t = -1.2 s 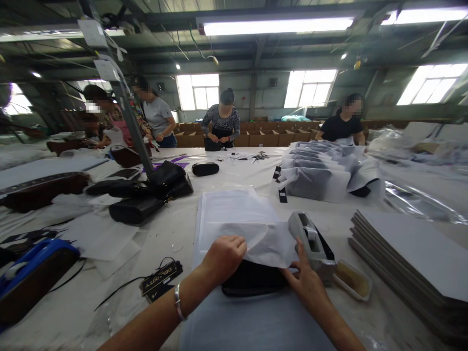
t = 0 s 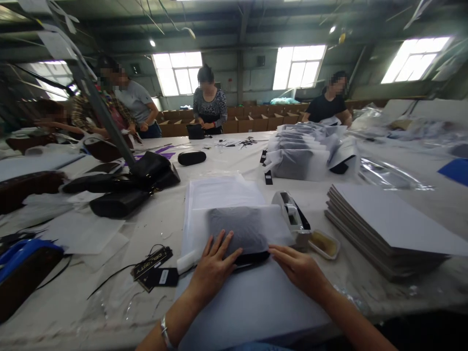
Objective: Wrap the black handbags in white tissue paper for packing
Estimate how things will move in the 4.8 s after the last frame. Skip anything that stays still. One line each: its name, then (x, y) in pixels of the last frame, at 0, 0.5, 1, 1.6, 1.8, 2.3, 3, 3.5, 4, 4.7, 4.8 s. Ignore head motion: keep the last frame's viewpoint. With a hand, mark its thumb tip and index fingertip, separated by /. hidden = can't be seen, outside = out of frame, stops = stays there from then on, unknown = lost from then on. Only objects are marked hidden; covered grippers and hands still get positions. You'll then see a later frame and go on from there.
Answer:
large white tissue sheet: (240, 239) (240, 251) (237, 253) (236, 239) (236, 239) (237, 239) (234, 239) (237, 239) (235, 239) stops
left hand: (233, 263)/(243, 250) (234, 266)/(242, 252) (239, 266)/(239, 248) (223, 245)/(231, 245) (223, 242)/(230, 243) (225, 234)/(226, 231) (234, 242)/(244, 234) (229, 243)/(245, 231) stops
right hand: (279, 257)/(267, 250) (278, 322)/(268, 296) (274, 280)/(271, 282) (256, 246)/(252, 232) (264, 245)/(252, 242) (260, 234)/(255, 233) (271, 222)/(266, 215) (301, 225)/(299, 226) (312, 242)/(310, 240) (312, 248)/(302, 242) (303, 245)/(291, 241)

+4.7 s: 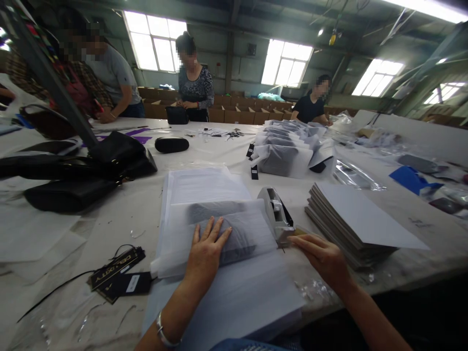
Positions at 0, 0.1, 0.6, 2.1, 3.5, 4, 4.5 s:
black handbag: (222, 231) (222, 232) (218, 232) (223, 234) (196, 241) (205, 240) (219, 230)
large white tissue sheet: (218, 238) (218, 238) (216, 235) (218, 239) (198, 242) (204, 241) (219, 230)
left hand: (214, 241)/(230, 228) (214, 241)/(230, 228) (217, 241)/(231, 228) (213, 242)/(230, 228) (198, 230)/(188, 205) (195, 224)/(193, 207) (208, 230)/(205, 210)
right hand: (298, 246)/(289, 240) (290, 244)/(279, 240) (234, 220)/(239, 218) (291, 243)/(290, 241) (205, 224)/(190, 202) (225, 229)/(218, 212) (236, 254)/(216, 231)

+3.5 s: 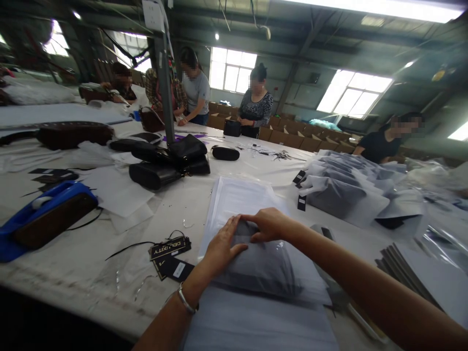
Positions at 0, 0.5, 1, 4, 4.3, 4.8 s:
black handbag: (254, 258) (265, 261) (273, 256) (375, 225) stops
large white tissue sheet: (257, 261) (265, 261) (273, 256) (372, 221) stops
black handbag with gold zippers: hidden hidden hidden (170, 186) (239, 231) (298, 295)
left hand: (244, 244)/(239, 216) (244, 237)/(244, 220) (257, 250)/(255, 227) (148, 209)/(163, 202) (201, 251)/(209, 241) (251, 335)/(253, 292)
right hand: (252, 241)/(241, 213) (276, 256)/(271, 235) (278, 288)/(262, 253) unknown

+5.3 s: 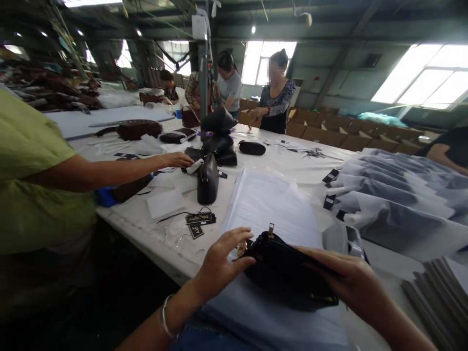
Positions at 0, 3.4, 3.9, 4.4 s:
black handbag with gold zippers: (289, 272) hidden (259, 240) (259, 240)
left hand: (249, 254)/(250, 235) (208, 245)/(209, 235) unknown

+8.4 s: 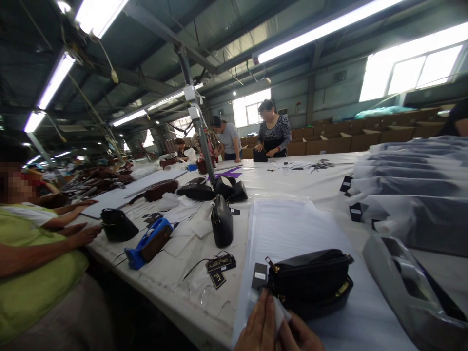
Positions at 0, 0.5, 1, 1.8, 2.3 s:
small white wrapping sheet: (272, 312) (271, 319) (270, 327) (270, 323) (272, 321)

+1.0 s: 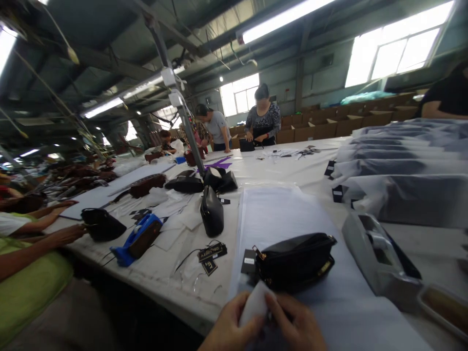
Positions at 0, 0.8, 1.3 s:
left hand: (266, 317)/(266, 309) (268, 307)/(264, 309) (268, 306)/(264, 307)

